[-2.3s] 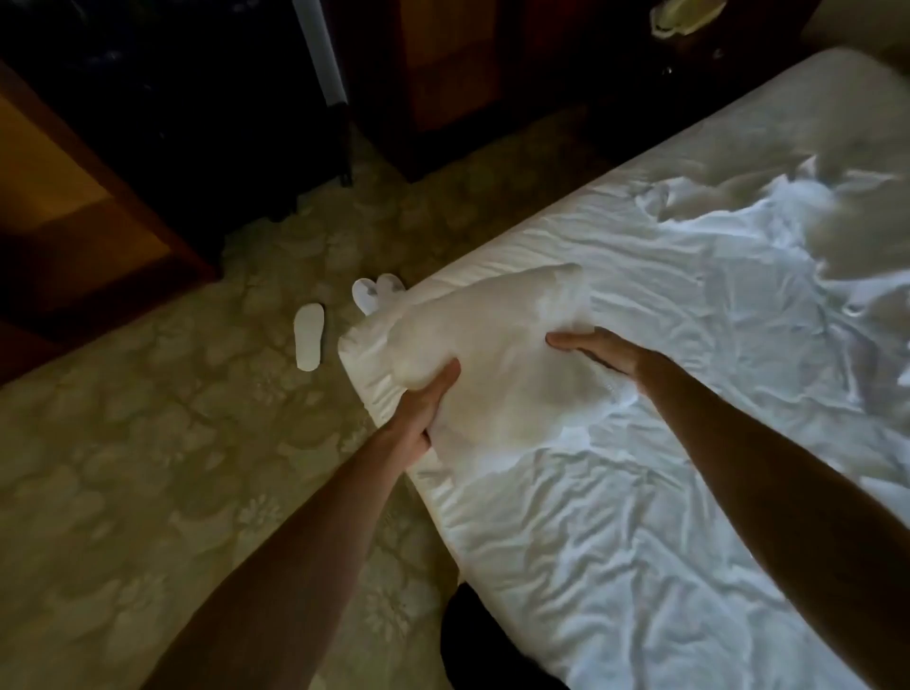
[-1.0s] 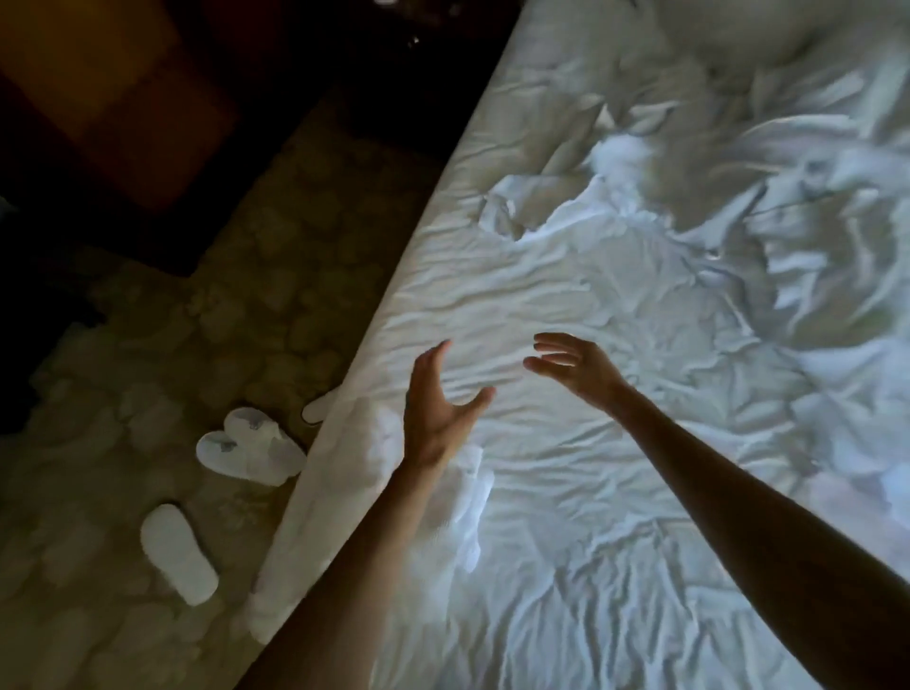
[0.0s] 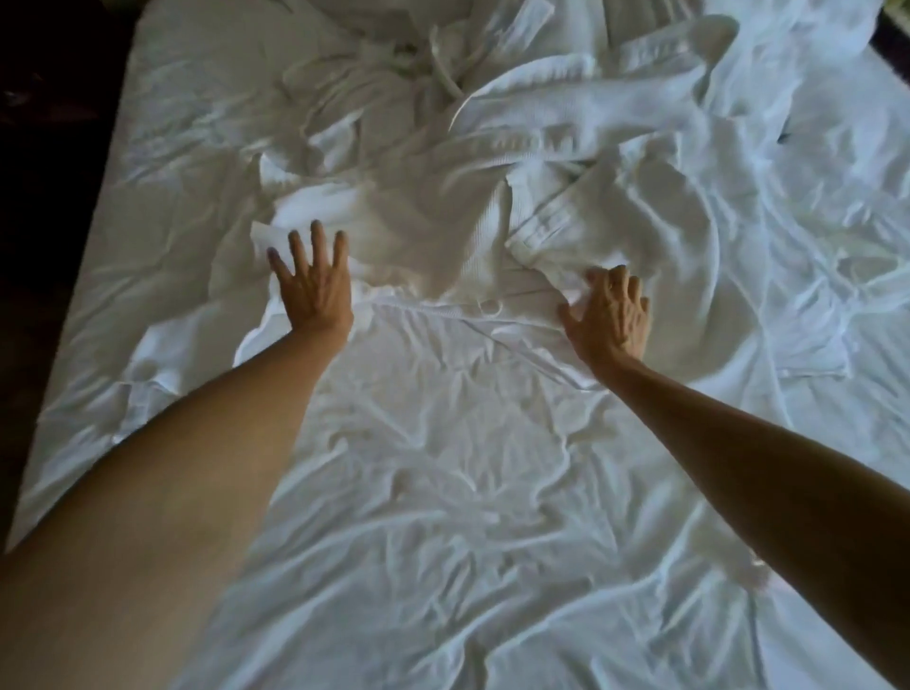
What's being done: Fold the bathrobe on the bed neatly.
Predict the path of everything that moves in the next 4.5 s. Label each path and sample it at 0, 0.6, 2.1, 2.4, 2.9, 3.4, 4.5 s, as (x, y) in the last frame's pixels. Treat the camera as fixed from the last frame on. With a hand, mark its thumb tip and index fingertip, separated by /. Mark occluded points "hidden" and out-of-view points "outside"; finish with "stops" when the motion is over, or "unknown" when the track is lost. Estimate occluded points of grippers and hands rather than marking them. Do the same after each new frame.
white bathrobe with red logo: (526, 228) (499, 347) (489, 644) outside (401, 615) (381, 576) hidden
left hand: (325, 287)/(331, 238) (398, 520)/(395, 532) outside outside (351, 650)/(361, 623) (274, 636)/(269, 663) unknown
right hand: (569, 306)/(588, 286) (552, 474)/(548, 507) (523, 600)/(524, 606) (579, 655)/(574, 630) (316, 470)/(259, 454) (339, 401)/(312, 404) unknown

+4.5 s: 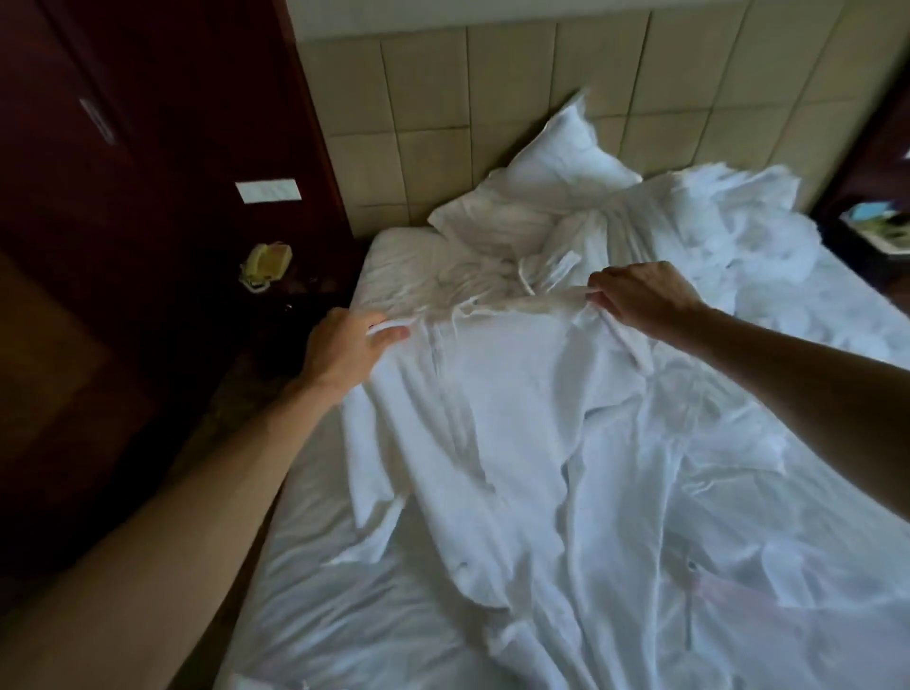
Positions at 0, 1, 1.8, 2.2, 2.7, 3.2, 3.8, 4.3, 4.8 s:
white bathrobe with red logo: (512, 455) (669, 180) (625, 451) (520, 594) (521, 610) (501, 591) (558, 451) (642, 311) (709, 382)
right hand: (591, 292)/(602, 291) outside outside (629, 579)/(682, 602) outside (588, 603)/(594, 615) (903, 120)/outside outside unknown

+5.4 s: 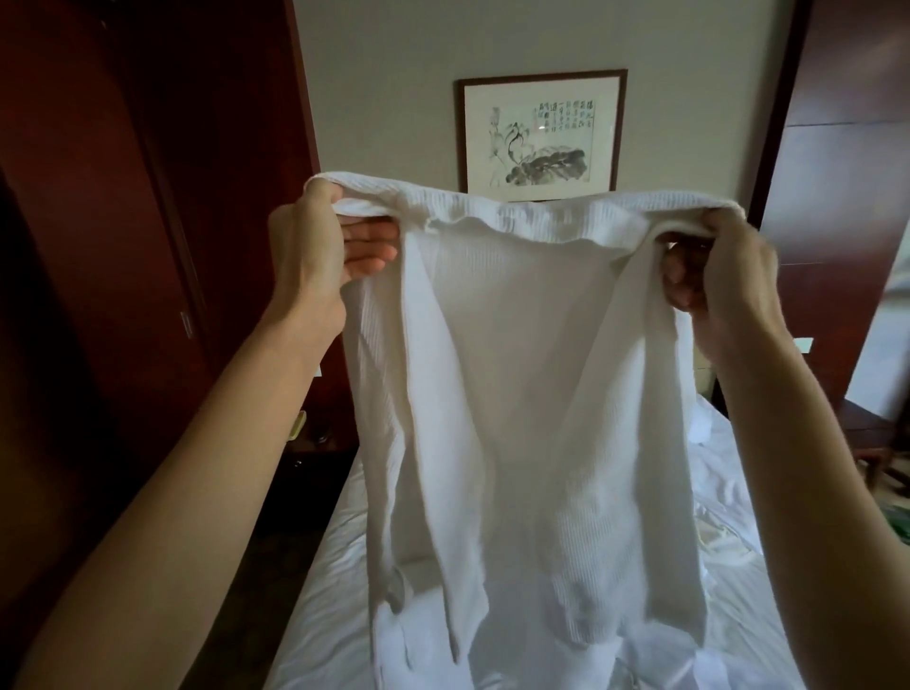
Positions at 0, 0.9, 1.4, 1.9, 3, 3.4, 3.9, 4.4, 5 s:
white bathrobe with red logo: (529, 441) (500, 585) (508, 666) outside outside outside outside outside outside
left hand: (339, 199)/(376, 212) (416, 425)/(432, 442) (413, 671)/(427, 675) outside (573, 633)/(556, 622) (540, 620)/(506, 605) (531, 666)/(525, 647) outside outside
right hand: (702, 226)/(662, 241) (569, 436)/(554, 436) (605, 677)/(591, 671) outside outside (581, 659)/(604, 650) (576, 660)/(577, 640) outside outside

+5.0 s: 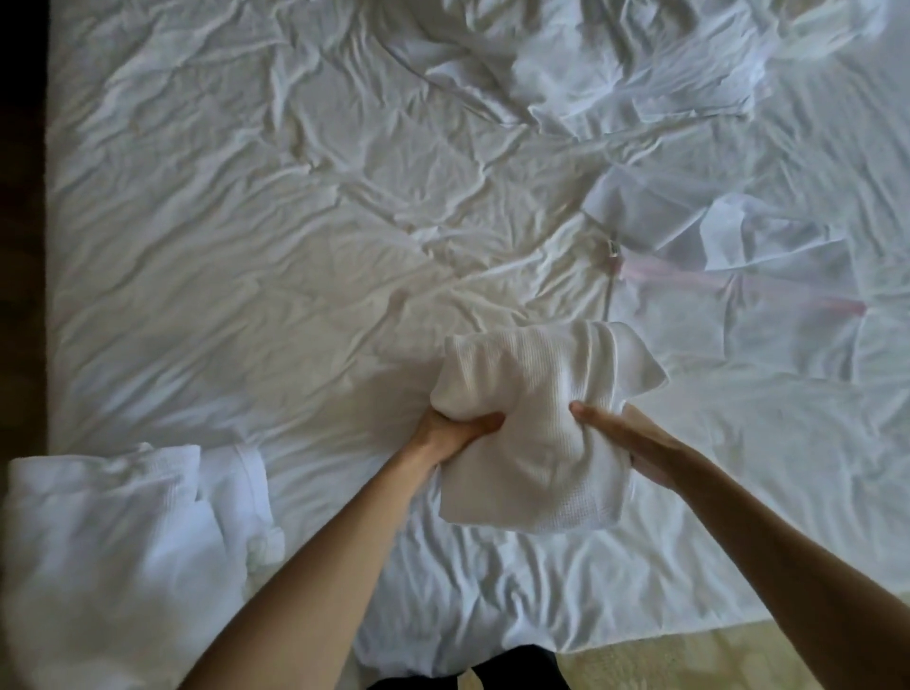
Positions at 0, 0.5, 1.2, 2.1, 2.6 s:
folded white bathrobe: (131, 562) (131, 562) (131, 562) (152, 561) outside
white bathrobe with red logo: (537, 424) (361, 463) (44, 657) (109, 551) outside
left hand: (509, 418)/(481, 393) (301, 497)/(289, 475) outside (107, 605)/(159, 576) outside
right hand: (568, 410)/(563, 403) (364, 413)/(381, 397) outside/(33, 552) (42, 561)/(106, 482) outside

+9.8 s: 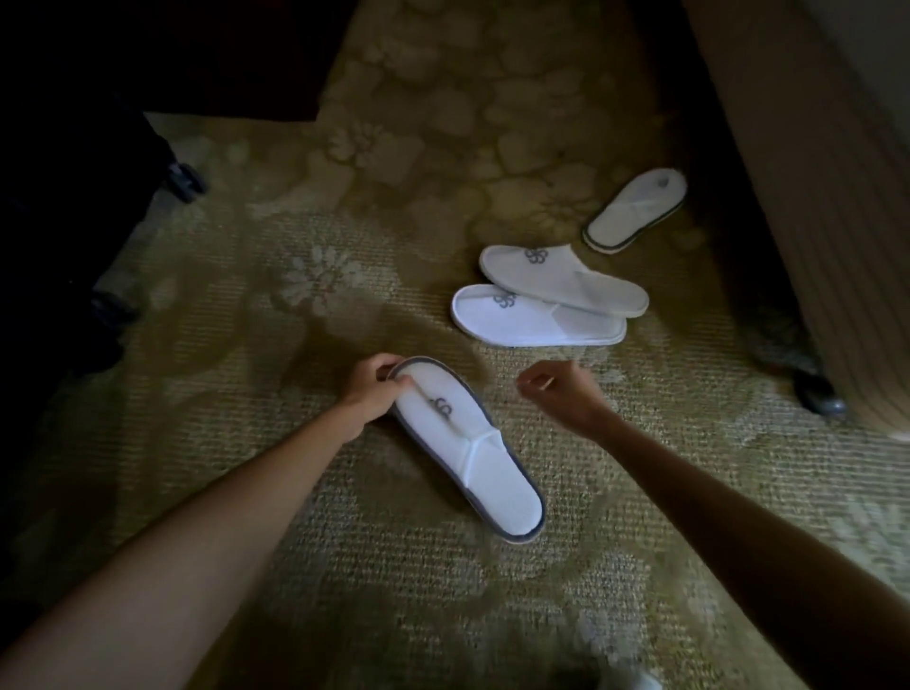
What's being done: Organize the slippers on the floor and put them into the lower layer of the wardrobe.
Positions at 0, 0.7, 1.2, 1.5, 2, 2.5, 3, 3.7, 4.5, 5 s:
white slipper with grey trim: (466, 448) (554, 411) (529, 408) (528, 416) (479, 409) (436, 397) (436, 397) (436, 397) (370, 379) hidden
white slipper with grey trim: (636, 211) (642, 205) (611, 205) (501, 281) (382, 434) (347, 453) (347, 453) (347, 453) (153, 450) hidden
all-white slipper with flower logo: (536, 319) (536, 319) (536, 319) (536, 319) (536, 319) (536, 319) (526, 324) (353, 430) (143, 408) hidden
all-white slipper with flower logo: (563, 280) (563, 280) (563, 280) (563, 280) (563, 280) (563, 280) (573, 303) (421, 390) (338, 343) hidden
left hand: (410, 375)/(406, 360) (494, 358)/(488, 348) (465, 349)/(454, 336) (468, 278)/(458, 292) (367, 406)/(320, 405) (434, 344)/(397, 316) (475, 298)/(458, 291) (276, 370)/(260, 351) (177, 410)/(173, 429) unknown
right hand: (521, 388)/(517, 387) (598, 218)/(623, 238) (599, 234)/(603, 240) (532, 353)/(531, 354) (464, 445)/(513, 395) (526, 297)/(566, 275) (565, 313)/(597, 308) (417, 385)/(439, 370) (291, 334)/(348, 350) unknown

